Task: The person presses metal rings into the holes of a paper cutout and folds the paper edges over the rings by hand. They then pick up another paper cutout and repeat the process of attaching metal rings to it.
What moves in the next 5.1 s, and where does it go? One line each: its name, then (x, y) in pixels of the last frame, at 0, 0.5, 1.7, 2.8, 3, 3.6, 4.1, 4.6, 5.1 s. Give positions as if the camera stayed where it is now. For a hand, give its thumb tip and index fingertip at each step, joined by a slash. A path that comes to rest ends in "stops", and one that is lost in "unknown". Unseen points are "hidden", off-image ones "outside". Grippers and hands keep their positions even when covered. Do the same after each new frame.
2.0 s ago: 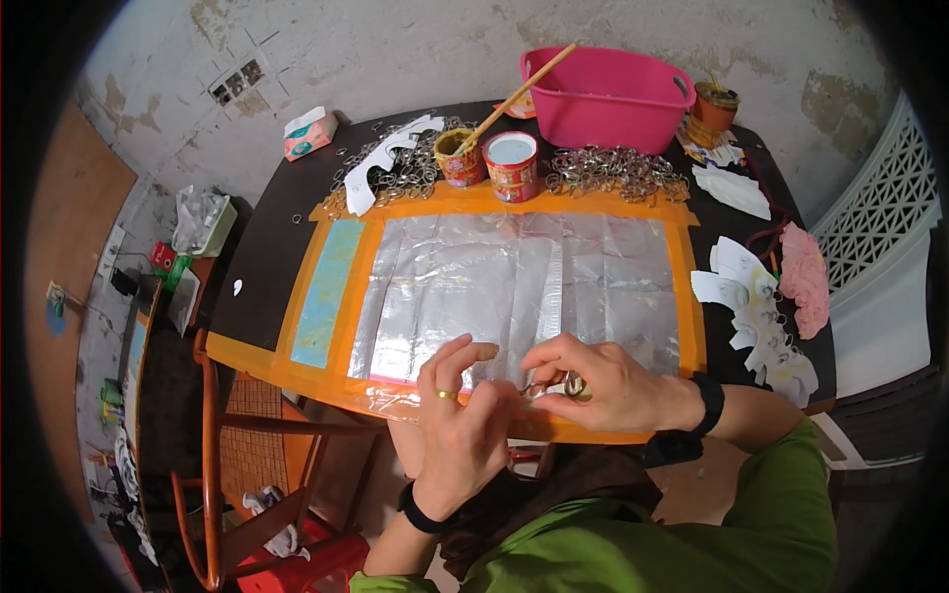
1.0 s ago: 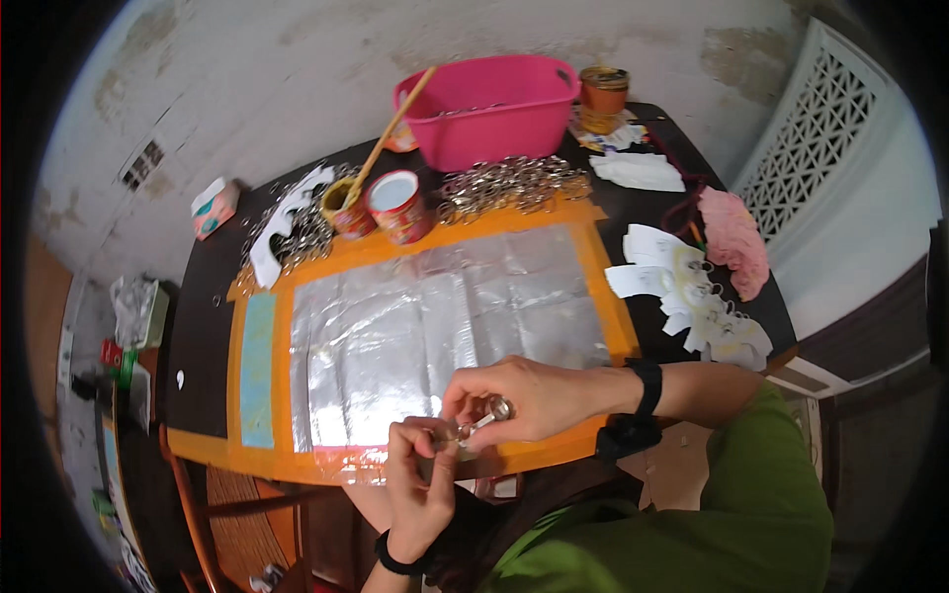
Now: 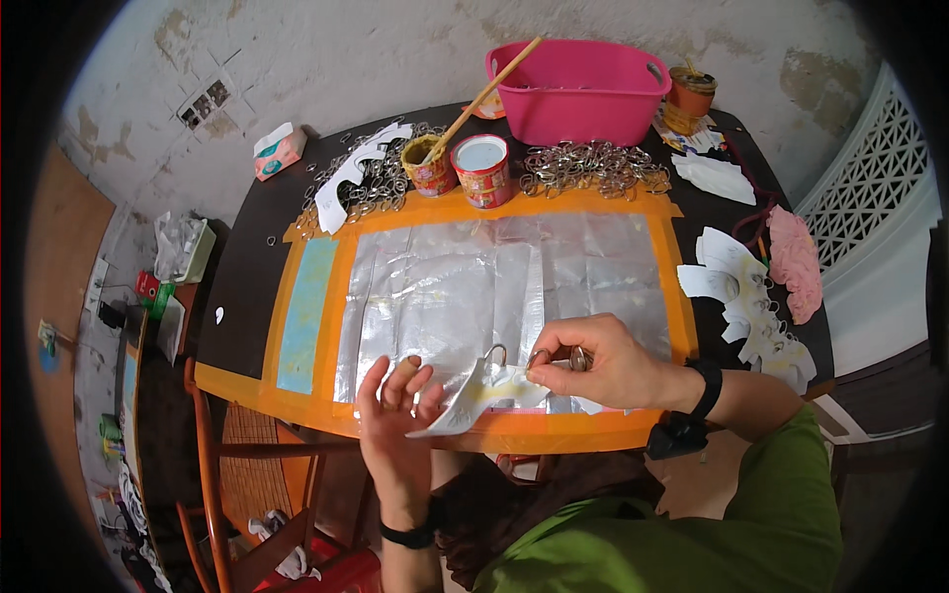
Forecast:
white paper cutout: (497, 391) (480, 406) (502, 395) (512, 396) (509, 385) (504, 375) (497, 379) (491, 383) (486, 389)
metal ring: hidden hidden hidden (548, 389) (536, 375) (536, 365) (533, 370) (527, 367) (524, 366)
left hand: (367, 430)/(389, 360) (528, 402)/(471, 340) (491, 400)/(500, 339) (513, 388)/(492, 359) (504, 381)/(492, 353) (539, 393)/(498, 356) (524, 383)/(478, 343) (525, 380)/(478, 362) (520, 381)/(473, 365)
right hand: (533, 377)/(536, 372) (531, 397)/(534, 386) (532, 389)/(540, 380) (533, 383)/(531, 383) (540, 373)/(531, 373) (536, 360)/(537, 360) (534, 364)/(534, 361) (532, 368)/(520, 360) (529, 357)/(532, 355)

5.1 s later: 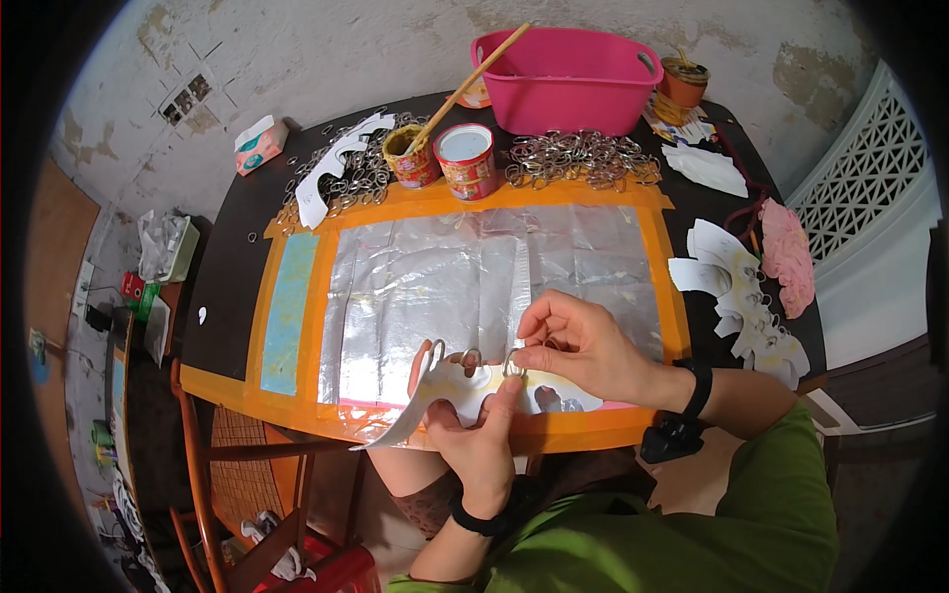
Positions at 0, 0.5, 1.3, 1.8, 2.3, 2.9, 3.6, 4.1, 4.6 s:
white paper cutout: (474, 388) (468, 395) (427, 417) (425, 413) (418, 424) (523, 413) stops
metal ring: (513, 365) (505, 374) hidden hidden hidden (525, 399) (520, 397) stops
left hand: (509, 380)/(460, 363) (508, 387)/(458, 365) (518, 414)/(508, 369) (521, 409)/(513, 360) (516, 409)/(514, 399) (508, 418)/(511, 404) (512, 416)/(509, 408) (512, 422)/(504, 417) (514, 416)/(495, 408)
right hand: (519, 355)/(521, 353) (520, 377)/(514, 368) (532, 391)/(536, 383) (531, 400)/(537, 391) (535, 405)/(541, 390) (552, 404)/(531, 393) (554, 412)/(541, 405) (552, 413)/(539, 404) (557, 429)/(539, 412)

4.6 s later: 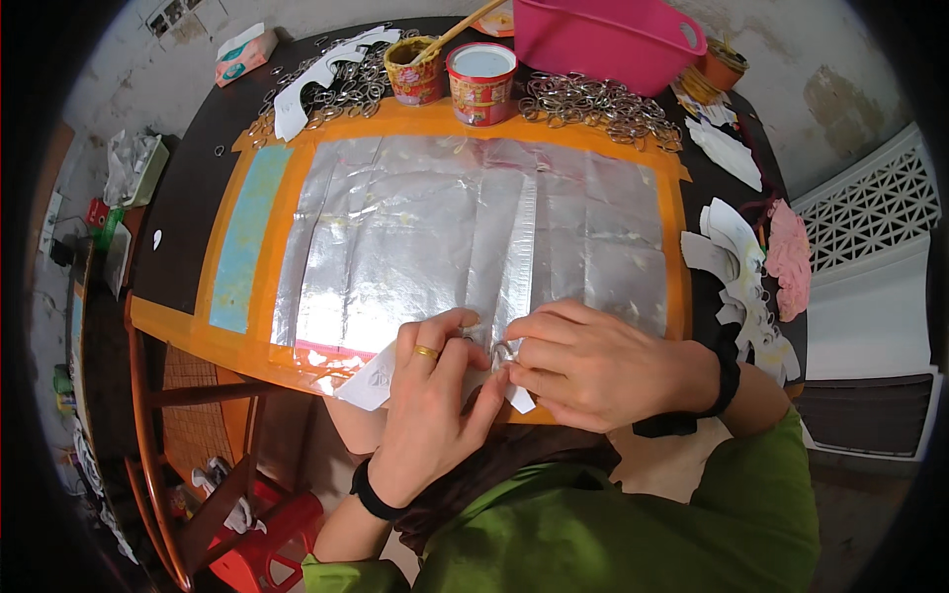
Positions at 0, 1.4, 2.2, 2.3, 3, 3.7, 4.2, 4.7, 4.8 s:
white paper cutout: (501, 374) (496, 379) (493, 387) (492, 386) (473, 381) (472, 385) (470, 384) (478, 378) (466, 381)
left hand: (498, 378)/(479, 366) (481, 375)/(473, 365) (469, 387)/(465, 375) (466, 387)/(464, 379) (480, 426)/(486, 391) (487, 412)/(505, 401) (483, 410)/(490, 402) (489, 433)/(487, 422) (463, 522)/(454, 494)
right hand: (545, 398)/(528, 376) (534, 397)/(538, 382) (545, 405)/(530, 388) (547, 406)/(529, 390) (547, 394)/(545, 377) (543, 401)/(550, 391) (537, 396)/(551, 387) (543, 392)/(541, 379) (533, 395)/(527, 382)

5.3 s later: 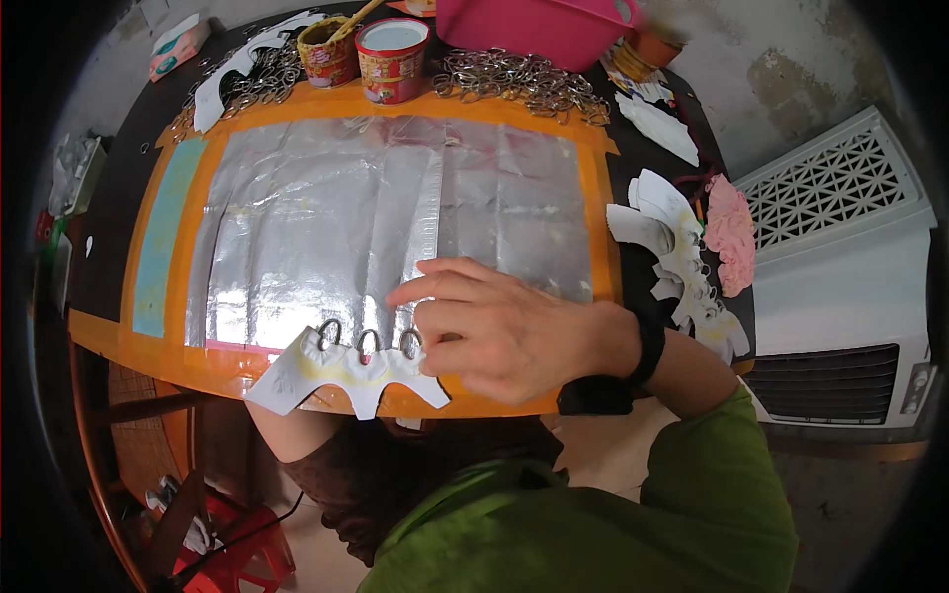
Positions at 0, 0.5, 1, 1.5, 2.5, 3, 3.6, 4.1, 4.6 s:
white paper cutout: (374, 374) (372, 376) (370, 370) (371, 374) (385, 363) (353, 350) (369, 352) (361, 343) (346, 333)
metal ring: (411, 344) (409, 346) (405, 343) (410, 344) (416, 346) (427, 354) (398, 341) (378, 331) (387, 326)
metal ring: hidden hidden hidden hidden (457, 335) (480, 344) (434, 406) (427, 358) (437, 337)
left hand: outside outside outside (444, 544)/(400, 506) (423, 419)/(425, 384) (393, 442)/(299, 360) (407, 398)/(395, 334) (347, 330)/(339, 295) (432, 374)/(336, 292)
right hand: (455, 366)/(447, 368) (462, 364)/(449, 366) (462, 363)/(433, 370) (461, 362)/(443, 367) (439, 356)/(426, 329) (441, 362)/(437, 334) (450, 415)/(444, 382) (429, 346)/(421, 352) (436, 328)/(431, 323)

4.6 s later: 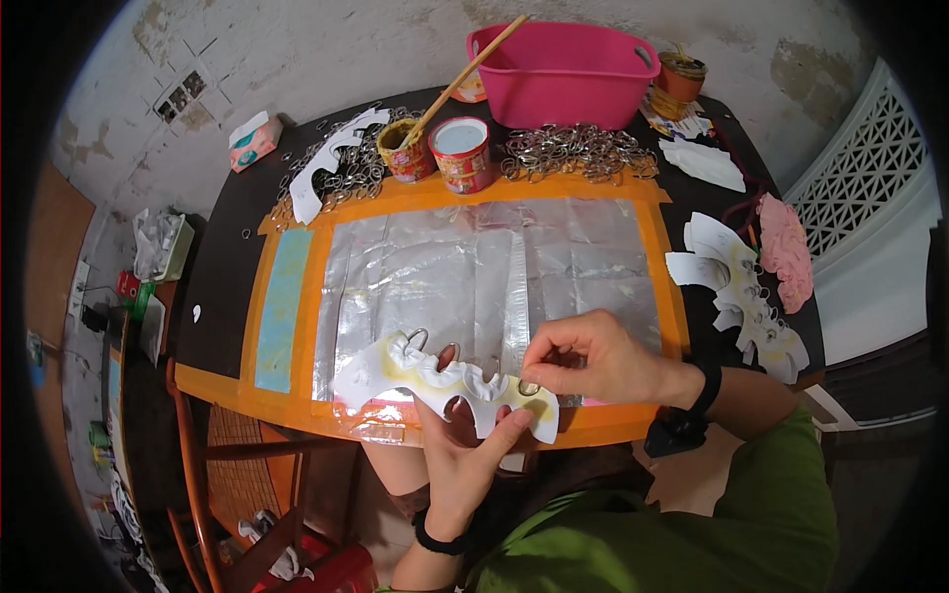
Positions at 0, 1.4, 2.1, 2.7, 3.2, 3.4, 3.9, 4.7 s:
white paper cutout: (457, 387) (442, 404) (461, 388) (436, 391) (436, 392) (438, 392) stops
metal ring: (489, 380) (465, 387) (490, 385) hidden hidden hidden hidden hidden
metal ring: (529, 385) (505, 397) (526, 391) (528, 379) (536, 370) stops
left hand: (526, 415)/(446, 356) (505, 407)/(431, 383) (519, 415)/(462, 384) (534, 397)/(520, 358) (535, 401)/(530, 389) stops
right hand: (528, 379)/(524, 375) (522, 398)/(515, 389) (527, 394)/(529, 390) (542, 385)/(548, 379) (555, 394)/(547, 387) (559, 384)/(543, 373) (562, 387)/(561, 383) (570, 396)/(542, 390)

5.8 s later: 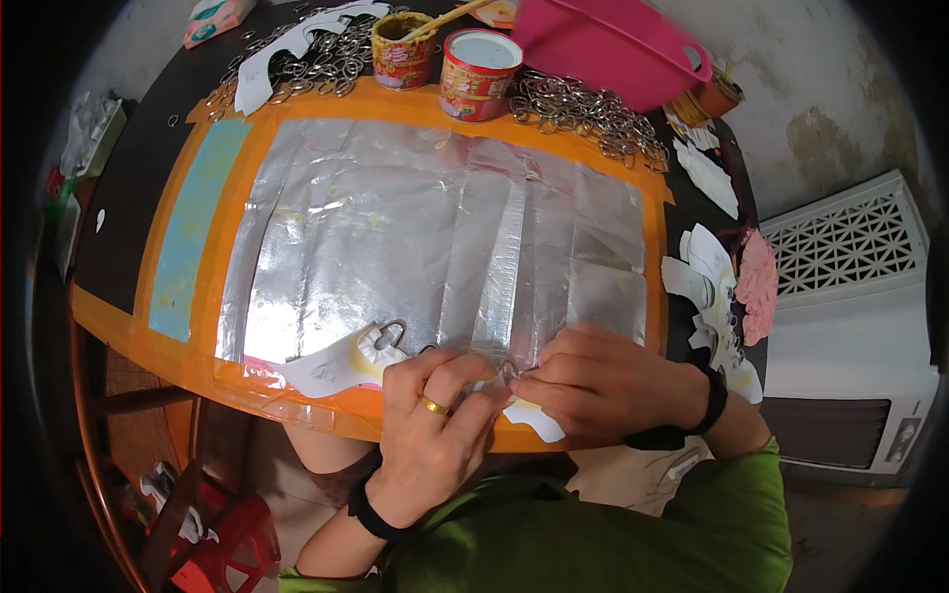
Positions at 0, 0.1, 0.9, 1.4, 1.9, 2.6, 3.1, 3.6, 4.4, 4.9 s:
white paper cutout: (389, 365) (389, 366) (377, 368) (379, 374) (369, 376) (415, 381) (417, 392) (412, 403) (413, 388) (425, 383)
metal ring: hidden hidden hidden hidden hidden (453, 379) (450, 386) (448, 400) (456, 381) (458, 372)
metal ring: (507, 371) (505, 372) (497, 375) (499, 384) (497, 388) (504, 383) (501, 388) (501, 397) (502, 385) (497, 379)
left hand: (487, 404)/(497, 393) (485, 403)/(494, 394) (482, 393)/(470, 385) (476, 401)/(470, 395) (477, 410)/(464, 403) (467, 425)/(475, 409) (472, 441)/(482, 423) (474, 444)/(478, 439) (476, 427)/(487, 423) (487, 420)/(494, 410)
right hand: (547, 418)/(527, 386) (544, 414)/(520, 385) (534, 422)/(519, 403) (536, 432)/(535, 413) (535, 419)/(531, 411) (542, 413)/(550, 403) (543, 420)/(550, 407) (535, 433)/(551, 422) (527, 416)/(551, 407) (535, 365)/(531, 355)

